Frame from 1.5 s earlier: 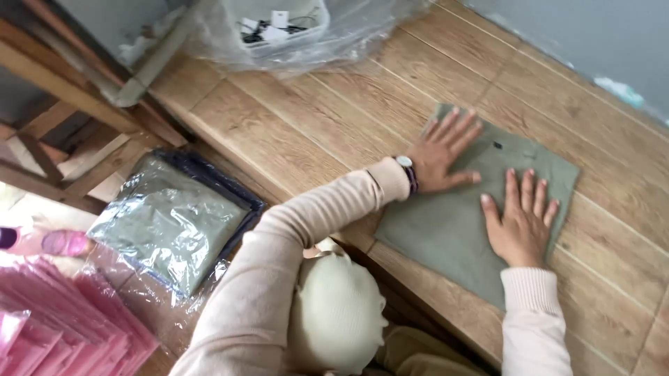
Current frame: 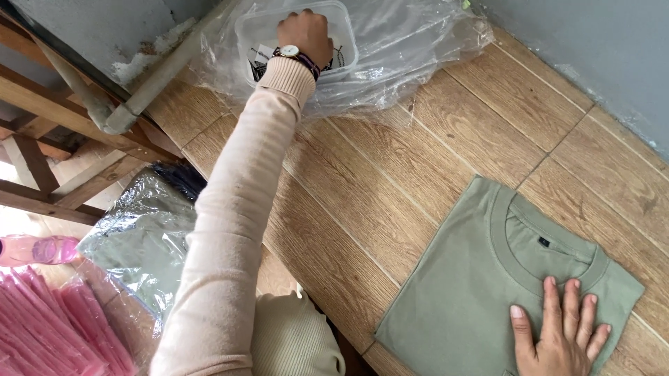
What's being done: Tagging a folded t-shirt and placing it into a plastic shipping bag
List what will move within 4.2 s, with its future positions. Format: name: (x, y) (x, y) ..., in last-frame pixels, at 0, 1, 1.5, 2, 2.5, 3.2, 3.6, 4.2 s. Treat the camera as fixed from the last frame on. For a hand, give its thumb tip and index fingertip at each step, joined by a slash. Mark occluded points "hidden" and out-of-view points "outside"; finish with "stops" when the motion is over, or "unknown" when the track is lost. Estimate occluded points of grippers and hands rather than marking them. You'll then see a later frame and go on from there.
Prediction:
black hang tag with white G logo: hidden (522, 179) (511, 335) stops
short metal ball chain: hidden (545, 177) (497, 317) stops
left hand: (322, 38)/(312, 32) (505, 172)/(519, 156) (523, 226)/(542, 214) (539, 220)/(542, 217) (532, 222)/(544, 217) (531, 230)/(549, 218) (532, 235)/(551, 217) (524, 233)/(547, 219)
right hand: (515, 315)/(551, 285) (509, 306)/(541, 273) (548, 310)/(571, 290) (537, 310)/(557, 292) (534, 248)/(556, 231) (534, 250)/(550, 240) (538, 247)/(550, 239) (529, 299)/(529, 285)

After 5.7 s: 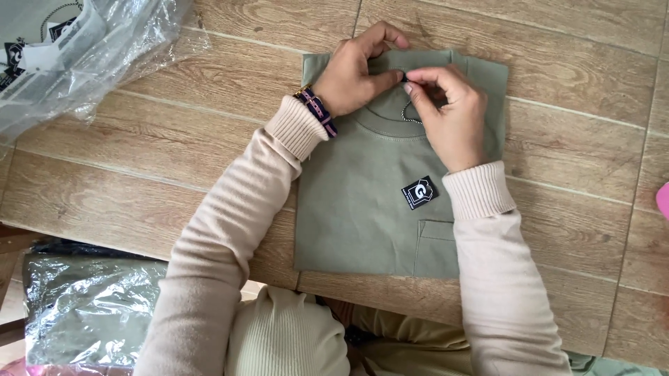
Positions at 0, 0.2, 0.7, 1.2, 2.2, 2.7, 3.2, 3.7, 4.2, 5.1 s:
short metal ball chain: (406, 108) (406, 110) (405, 110) (409, 111) (408, 113) (409, 114) (409, 114) (407, 115) (392, 76) (403, 76)
left hand: (394, 79)/(403, 47) (395, 81)/(402, 48) (396, 84)/(404, 50) (395, 84)/(403, 57) (395, 85)/(402, 77) (388, 97)/(399, 77) (391, 97)/(394, 85) (391, 97)/(392, 90) (378, 70)/(374, 65) (415, 179)/(414, 172)
right hand: (410, 86)/(409, 78) (409, 89)/(412, 70) (407, 90)/(410, 73) (415, 93)/(417, 86) (409, 92)/(410, 89) (408, 94)/(409, 88) (408, 95)/(409, 90) (406, 97)/(408, 91) (403, 94)/(409, 86) (436, 106)/(438, 103)

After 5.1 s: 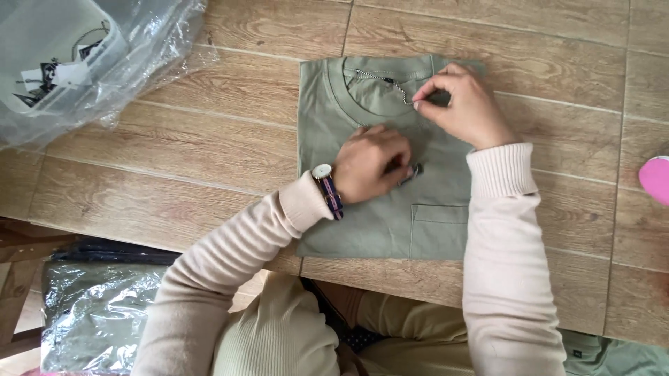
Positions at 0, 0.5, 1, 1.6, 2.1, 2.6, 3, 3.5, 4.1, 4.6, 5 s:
black hang tag with white G logo: (410, 173) (393, 89) (390, 88) (384, 84) (388, 92) (389, 97) (387, 98) (383, 103) stops
short metal ball chain: (389, 81) (399, 85) (410, 89) (401, 93) hidden hidden hidden hidden (371, 84) (372, 84) (391, 77)
left hand: (403, 170)/(401, 164) (388, 94)/(389, 75) (382, 97)/(381, 65) (377, 91)/(374, 63) (380, 98)/(381, 70) (382, 104)/(389, 82) (382, 104)/(385, 85) (381, 92)/(378, 90) (353, 90)/(350, 70) (365, 88)/(366, 80) (380, 83)/(382, 75)
right hand: (419, 106)/(421, 103) (410, 93)/(412, 84) (415, 88)/(423, 67) (398, 94)/(400, 87) (402, 93)/(412, 77) (399, 98)/(406, 76) (394, 101)/(404, 75) (394, 98)/(394, 86) (390, 99)/(391, 95) (388, 102)/(388, 97) (390, 97)/(389, 91)

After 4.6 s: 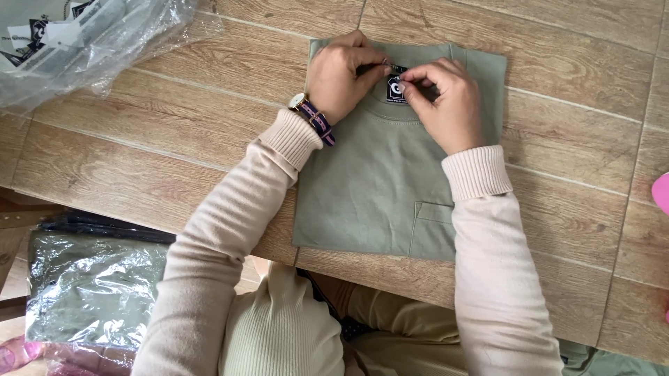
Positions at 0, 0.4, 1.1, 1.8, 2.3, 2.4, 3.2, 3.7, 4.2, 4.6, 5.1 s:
short metal ball chain: (391, 66) (412, 58) (406, 71) stops
left hand: (383, 69)/(385, 60) (400, 64)/(402, 56) (396, 71)/(402, 65) (398, 69)/(403, 63) (398, 71)/(405, 65) (398, 72)/(404, 67) (396, 73)/(401, 61) (393, 68)/(396, 64) (391, 69)/(393, 68) (406, 79)/(404, 71) (398, 66)/(396, 63)
right hand: (407, 86)/(407, 80) (409, 81)/(409, 75) (411, 79)/(413, 78) (415, 76)/(418, 74) (414, 75)/(415, 76) (415, 75)/(417, 76) (414, 75)/(415, 69) (416, 78)/(415, 71) (418, 80)/(421, 69) (417, 76)/(420, 63) (413, 80)/(413, 69)

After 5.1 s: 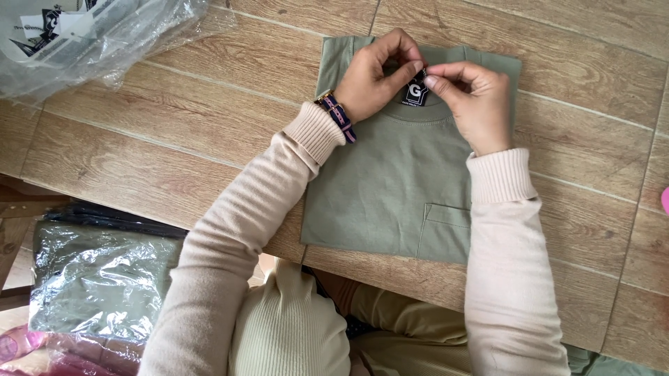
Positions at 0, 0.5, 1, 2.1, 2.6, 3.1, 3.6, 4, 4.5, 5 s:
short metal ball chain: (423, 71) (426, 66) (425, 68) (428, 72) (427, 66) (422, 66) (420, 79) stops
left hand: (416, 68)/(415, 64) (421, 73)/(415, 61) (421, 74)/(416, 60) (418, 79)/(420, 76) (419, 79)/(418, 72) (414, 76)/(415, 67) (413, 82)/(416, 75) stops
right hand: (429, 83)/(430, 72) (427, 80)/(431, 74) (425, 80)/(429, 71) (432, 77)/(441, 73) (431, 79)/(439, 72) (432, 83)/(436, 80) (424, 86)/(424, 85) (427, 88)/(432, 85) (428, 89)/(437, 80) (425, 92)/(426, 81)

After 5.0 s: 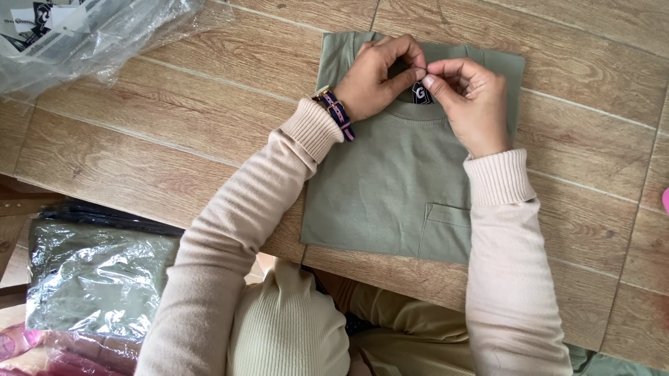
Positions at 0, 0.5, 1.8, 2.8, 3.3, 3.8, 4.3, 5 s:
black hang tag with white G logo: (421, 92) (424, 90) (421, 91) (421, 95) (422, 94) (416, 99) (425, 105) (439, 114)
left hand: (418, 75)/(418, 68) (418, 74)/(419, 65) (414, 83)/(416, 69) (409, 73)/(409, 71) (411, 75)/(409, 71) (402, 76)/(397, 72) (431, 155)/(439, 81) (416, 255)/(430, 172)
right hand: (427, 82)/(428, 71) (433, 83)/(429, 75) (428, 79)/(427, 68) (424, 86)/(426, 74) (423, 89)/(426, 80) (425, 91)/(426, 86) (426, 94)/(445, 76) (436, 174)/(444, 136)

